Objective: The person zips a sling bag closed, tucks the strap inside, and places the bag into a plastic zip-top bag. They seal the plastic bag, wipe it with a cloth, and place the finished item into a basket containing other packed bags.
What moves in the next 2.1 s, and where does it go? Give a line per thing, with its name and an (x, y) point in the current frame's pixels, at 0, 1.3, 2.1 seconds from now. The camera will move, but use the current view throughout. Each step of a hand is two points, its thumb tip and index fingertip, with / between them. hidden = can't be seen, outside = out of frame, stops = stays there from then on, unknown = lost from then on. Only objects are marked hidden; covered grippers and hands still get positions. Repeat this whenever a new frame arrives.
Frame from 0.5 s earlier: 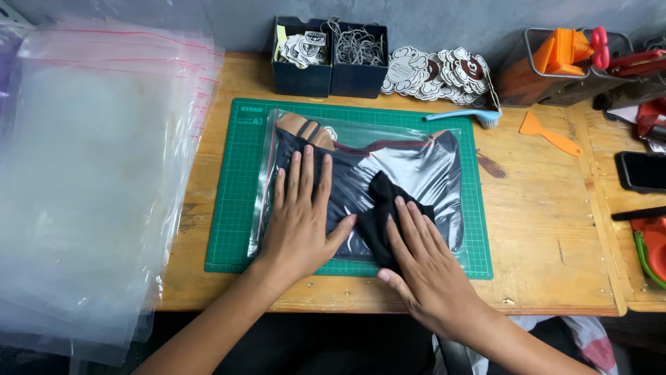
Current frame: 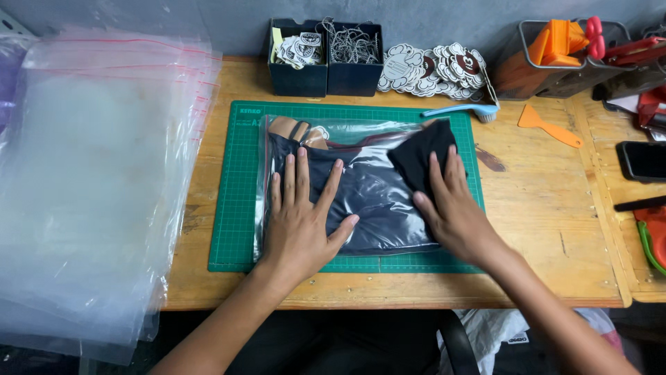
dark sling bag in clear plastic zip-top bag: (359, 190) (359, 190) (292, 119)
black wiping cloth: (425, 161) (489, 156) (500, 168)
left hand: (356, 216)/(340, 160) (425, 263)/(412, 198) (125, 203)/(178, 152)
right hand: (418, 198)/(433, 154) (476, 182)/(484, 146) (462, 150)/(407, 138)

